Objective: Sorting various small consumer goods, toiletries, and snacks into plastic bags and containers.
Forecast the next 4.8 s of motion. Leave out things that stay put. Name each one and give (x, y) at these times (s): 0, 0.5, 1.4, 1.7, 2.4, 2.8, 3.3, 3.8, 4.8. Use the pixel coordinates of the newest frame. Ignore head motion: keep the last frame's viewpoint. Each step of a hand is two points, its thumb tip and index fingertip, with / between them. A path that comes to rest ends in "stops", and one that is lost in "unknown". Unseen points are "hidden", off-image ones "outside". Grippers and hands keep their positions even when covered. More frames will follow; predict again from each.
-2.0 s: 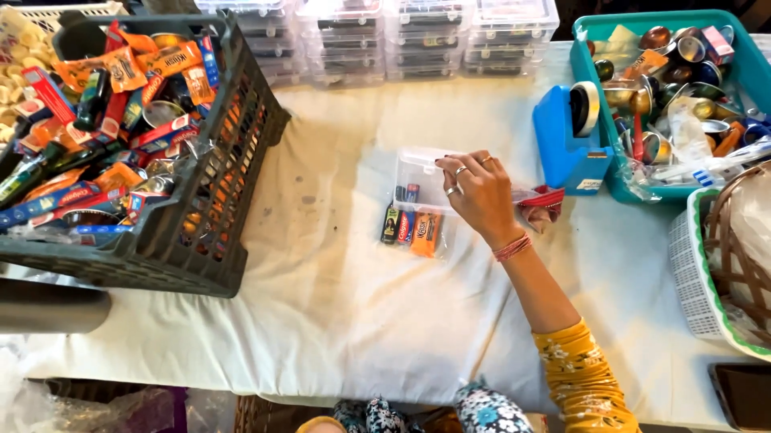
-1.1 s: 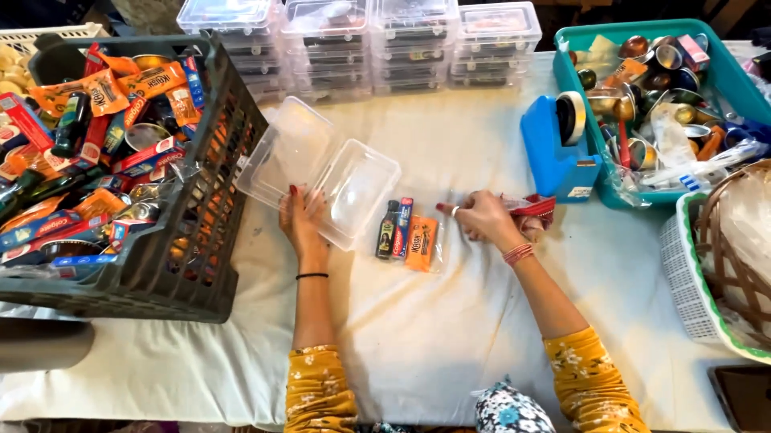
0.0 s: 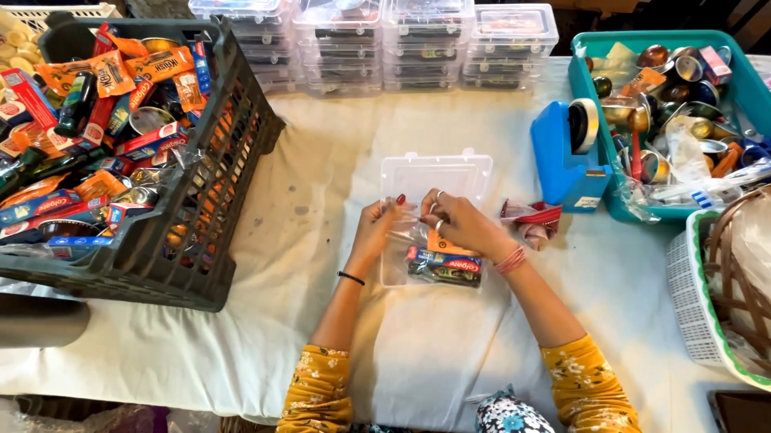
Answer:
clear plastic hinged box: (434, 226) (441, 222) (440, 236) (438, 226) (438, 226) (438, 226) (436, 239) (432, 242) (432, 219)
clear bag of toiletries: (442, 255) (440, 254) (438, 252) (440, 254) (442, 251) (442, 245) (442, 245) (420, 246) (426, 224)
left hand: (395, 199)/(404, 210) (414, 222)/(412, 190) (397, 206)/(381, 199) (419, 223)/(403, 224) (427, 244)/(420, 238) (427, 220)/(419, 212) (407, 213)/(400, 193) (412, 223)/(401, 210) (428, 237)/(399, 206)
right hand: (429, 218)/(430, 212) (426, 221)/(426, 209) (459, 244)/(448, 218) (458, 237)/(446, 218) (449, 242)/(457, 230) (486, 208)/(496, 173) (465, 229)/(475, 230) (440, 275)/(444, 251) (447, 241)/(433, 199)

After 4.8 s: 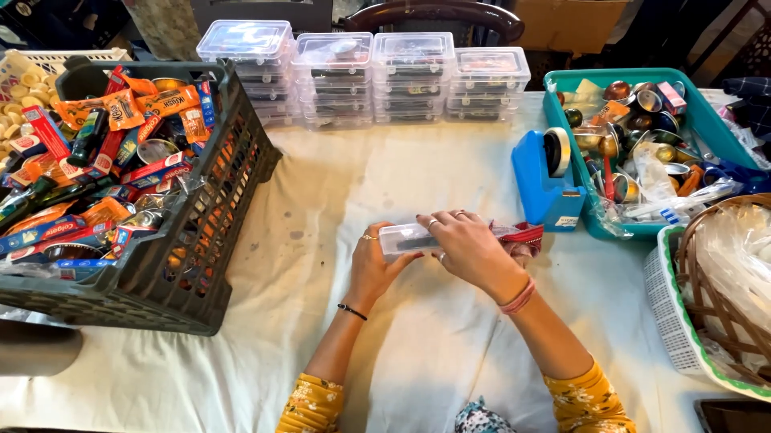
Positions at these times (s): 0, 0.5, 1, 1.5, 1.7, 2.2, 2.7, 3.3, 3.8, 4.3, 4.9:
clear plastic hinged box: (422, 237) (479, 163) (516, 31) (503, 35) (501, 37) (511, 52) stops
clear bag of toiletries: (416, 242) (482, 169) (494, 92) (502, 38) (500, 39) (506, 44) (506, 44) (506, 44) (506, 44) hidden hidden
left hand: (419, 255)/(390, 226) (435, 252)/(407, 214) (435, 253)/(418, 217) (435, 254)/(422, 219) (435, 255)/(421, 220) (435, 265)/(422, 230) (428, 264)/(417, 232) (369, 224)/(367, 203) (132, 162)/(140, 139) (160, 127)/(162, 127) (145, 112)/(114, 94)
right hand: (436, 257)/(422, 219) (502, 189)/(502, 156) (522, 64)/(517, 42) (498, 74)/(499, 47) (495, 79)/(498, 49) (461, 196)/(456, 167) (449, 238)/(441, 222) (452, 232)/(448, 219) stops

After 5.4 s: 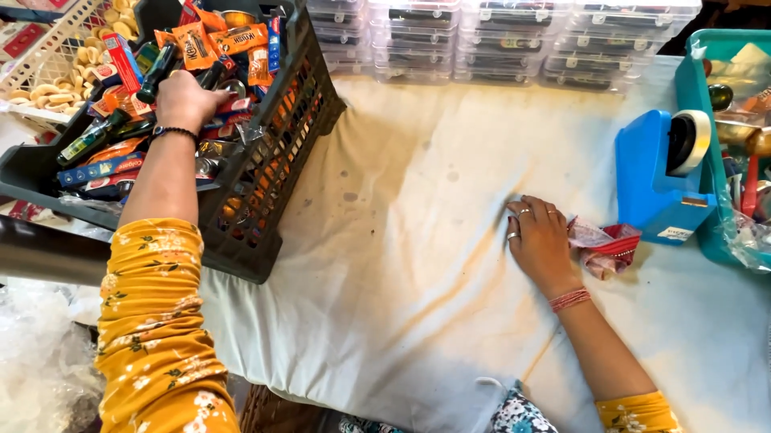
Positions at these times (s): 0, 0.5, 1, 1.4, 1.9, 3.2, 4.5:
red patterned cloth: (604, 247) (604, 247) (604, 247) (604, 247) (604, 247) (584, 233) (484, 223)
orange Kush sachet: (195, 46) (195, 46) (195, 46) (195, 46) (192, 42) (483, 217) (506, 214)
small dark green bottle: (214, 75) (227, 77) (150, 73) (78, 37) (220, 73) (393, 201) (370, 207)
small round foil-lidded capsule: (233, 90) (242, 99) (162, 36) (137, 50) hidden hidden (394, 198)
left hand: (229, 94)/(195, 93) (236, 98)/(223, 99) (132, 18)/(160, 48) (99, 31)/(107, 28) (204, 100)/(196, 61) (408, 197)/(394, 187) (474, 251)/(472, 218)
right hand: (513, 222)/(512, 206) (513, 222)/(511, 206) (513, 222)/(511, 205) (514, 223)/(512, 206) (515, 222)/(512, 206) (563, 249)/(581, 215) (487, 252)/(477, 232)

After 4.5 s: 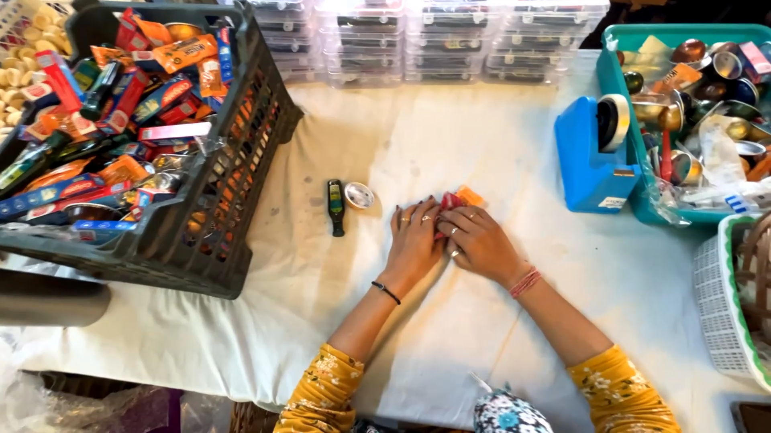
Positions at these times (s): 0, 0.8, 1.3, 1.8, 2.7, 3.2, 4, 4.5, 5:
red patterned cloth: (448, 209) (490, 192) (494, 182) (455, 193) (453, 202) (454, 202) (442, 202) (447, 190) (433, 210)
orange Kush sachet: (467, 198) (460, 211) (456, 208) (440, 227) (432, 226) (436, 218) (429, 221) (438, 216) (447, 205)
left hand: (442, 238)/(437, 207) (455, 240)/(452, 200) (449, 222)/(450, 206) (425, 205)/(445, 200) (399, 193)/(448, 191) (400, 195)/(449, 189) (398, 195)/(439, 192) (402, 193)/(442, 199) (398, 195)/(442, 189)
right hand: (454, 236)/(443, 218) (493, 198)/(484, 189) (499, 189)/(493, 177) (462, 227)/(448, 204) (451, 228)/(448, 204) (455, 226)/(447, 204) (453, 227)/(437, 206) (458, 220)/(446, 202) (455, 231)/(442, 214)

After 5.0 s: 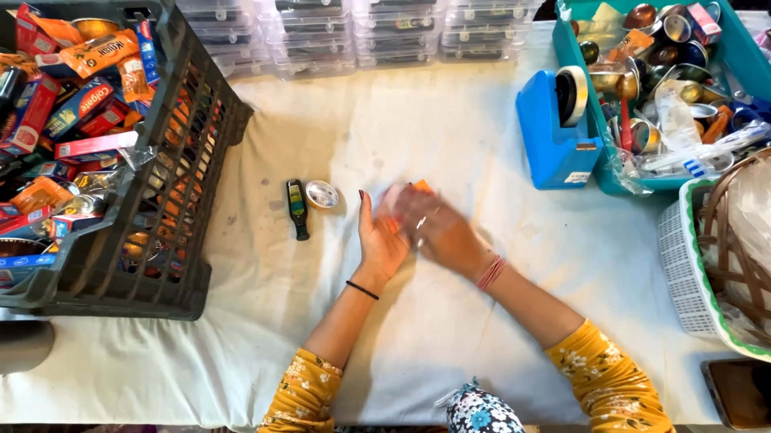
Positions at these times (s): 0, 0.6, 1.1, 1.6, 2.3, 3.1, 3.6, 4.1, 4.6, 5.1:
red patterned cloth: (395, 204) (406, 191) (414, 182) (427, 180) (439, 188) (443, 193) (442, 196) (446, 187) (439, 201) (437, 203)
orange Kush sachet: (410, 198) (397, 216) (402, 210) (409, 205) (412, 206) (428, 214) (436, 225) (399, 194) (405, 198) (410, 204)
left hand: (358, 192)/(404, 182) (360, 191)/(409, 182) (364, 190)/(408, 184) (410, 209)/(413, 189) (415, 209)/(417, 193) (431, 215)/(430, 206) (440, 221)/(437, 218) (401, 201)/(398, 192) (414, 208)/(403, 190) (417, 210)/(413, 202)
right hand: (420, 225)/(404, 208) (421, 225)/(403, 204) (423, 217)/(409, 196) (437, 193)/(428, 176) (435, 191)/(433, 182) (440, 189)/(439, 193) (436, 194)/(437, 200) (464, 173)/(439, 175) (437, 187)/(429, 193) (437, 188)/(435, 200)

